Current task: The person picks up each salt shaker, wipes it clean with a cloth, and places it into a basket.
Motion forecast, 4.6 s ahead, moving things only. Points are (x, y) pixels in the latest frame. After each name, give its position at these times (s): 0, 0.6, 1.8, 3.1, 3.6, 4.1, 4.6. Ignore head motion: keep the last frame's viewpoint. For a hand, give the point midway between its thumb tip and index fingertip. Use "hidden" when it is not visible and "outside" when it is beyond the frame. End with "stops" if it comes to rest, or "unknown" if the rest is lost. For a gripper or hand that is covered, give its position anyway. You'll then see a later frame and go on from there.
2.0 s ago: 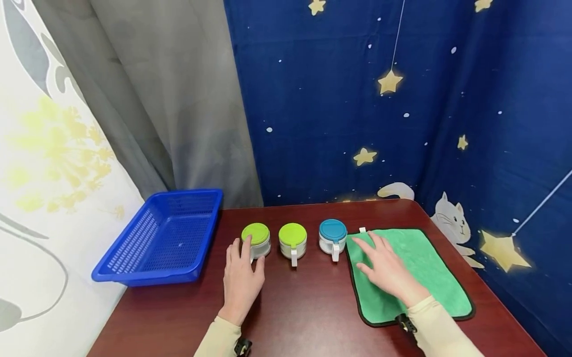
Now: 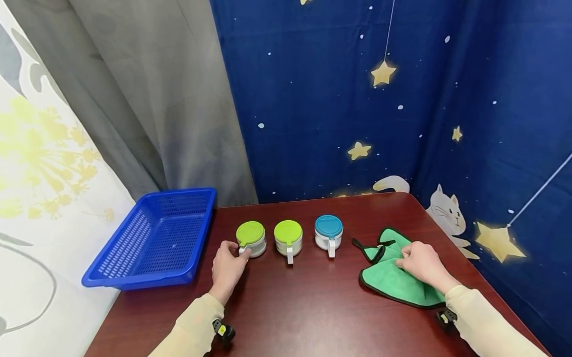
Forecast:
salt shaker with green lid: (251, 238) (251, 238) (250, 234) (276, 232) stops
green cloth with black trim: (398, 271) (403, 278) (372, 264) (299, 267) (296, 270) (289, 287) (291, 284)
left hand: (237, 250) (239, 253) (237, 247) (263, 252) stops
right hand: (400, 264) (398, 262) (370, 242) (295, 238) (289, 244) (288, 260) (287, 257)

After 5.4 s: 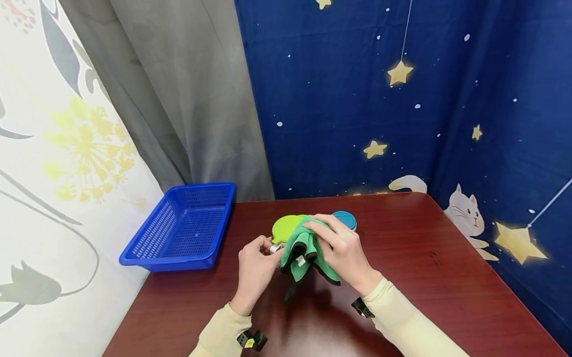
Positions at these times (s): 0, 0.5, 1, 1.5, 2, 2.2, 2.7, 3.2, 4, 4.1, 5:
salt shaker with green lid: (285, 231) (288, 231) (287, 230) (288, 234) (295, 248) (292, 245) (286, 239) (282, 240) (290, 250) (291, 251) (281, 243)
green cloth with black trim: (307, 247) (307, 249) (307, 262) (312, 264) (324, 239) (320, 238) (314, 239) (316, 247) (320, 233) (318, 232) (312, 244)
left hand: (277, 251) (279, 251) (274, 249) (276, 254) (283, 266) (282, 264) (277, 258) (271, 258) (276, 268) (278, 269) (268, 263)
right hand: (305, 229) (308, 232) (312, 249) (311, 246) (322, 227) (320, 227) (300, 239) (311, 245) (318, 232) (315, 232) (307, 245)

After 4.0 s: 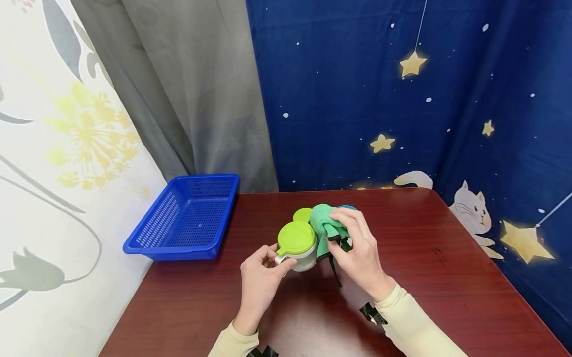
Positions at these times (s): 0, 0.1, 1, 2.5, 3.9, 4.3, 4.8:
salt shaker with green lid: (297, 245) (298, 246) (287, 238) (289, 244) (291, 248) (298, 256) (295, 252)
green cloth with black trim: (328, 228) (325, 228) (319, 239) (324, 234) (323, 252) (322, 236) (325, 247)
left hand: (283, 263) (284, 263) (274, 258) (272, 260) (270, 265) stops
right hand: (325, 228) (323, 228) (314, 240) (322, 238) (318, 247) (321, 235) (319, 244)

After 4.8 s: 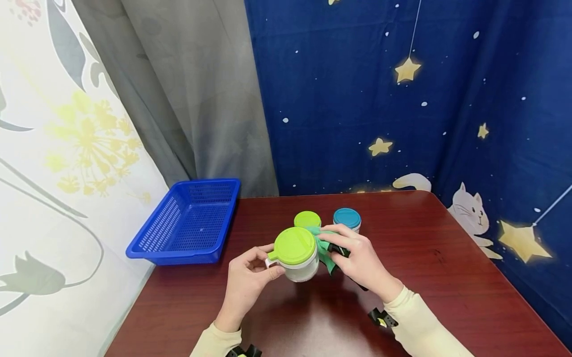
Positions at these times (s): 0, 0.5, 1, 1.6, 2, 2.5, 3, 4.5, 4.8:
salt shaker with green lid: (296, 253) (297, 255) (308, 268) (306, 269) (305, 269) (313, 279) (315, 285) (293, 252) (291, 251)
green cloth with black trim: (325, 248) (327, 257) (322, 236) (333, 268) (333, 270) (318, 245) (314, 253) (324, 258) (325, 255)
left hand: (273, 269) (273, 269) (282, 279) (280, 279) (279, 279) (284, 284) (285, 288) (278, 267) (278, 267)

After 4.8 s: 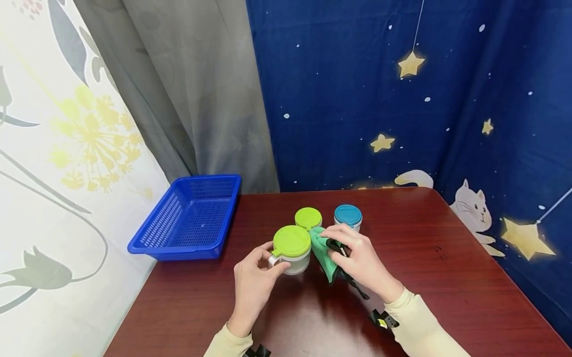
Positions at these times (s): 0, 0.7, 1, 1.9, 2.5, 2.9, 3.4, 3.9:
green cloth with black trim: (325, 252) (320, 229) (309, 238) (317, 236) (321, 233) (312, 241) stops
right hand: (320, 244) (313, 244) (302, 258) (309, 246) (317, 241) (309, 253) (305, 258) (306, 256)

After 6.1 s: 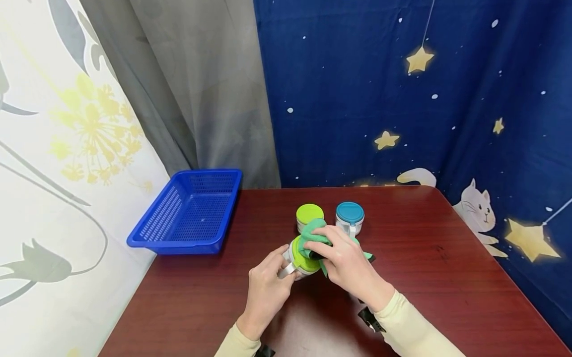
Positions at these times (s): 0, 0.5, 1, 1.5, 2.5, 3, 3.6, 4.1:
salt shaker with green lid: (301, 258) (304, 256) (306, 259) (299, 264) (303, 257) (296, 247) (284, 228) (253, 202)
green cloth with black trim: (315, 239) (326, 233) (323, 234) (309, 244) (318, 234) (319, 230) (324, 232) (339, 232)
left hand: (287, 274) (286, 274) (290, 275) (287, 276) (286, 274) (282, 261) (266, 239) (236, 213)
right hand: (308, 250) (319, 239) (318, 240) (305, 258) (312, 244) (314, 243) (326, 242) (338, 240)

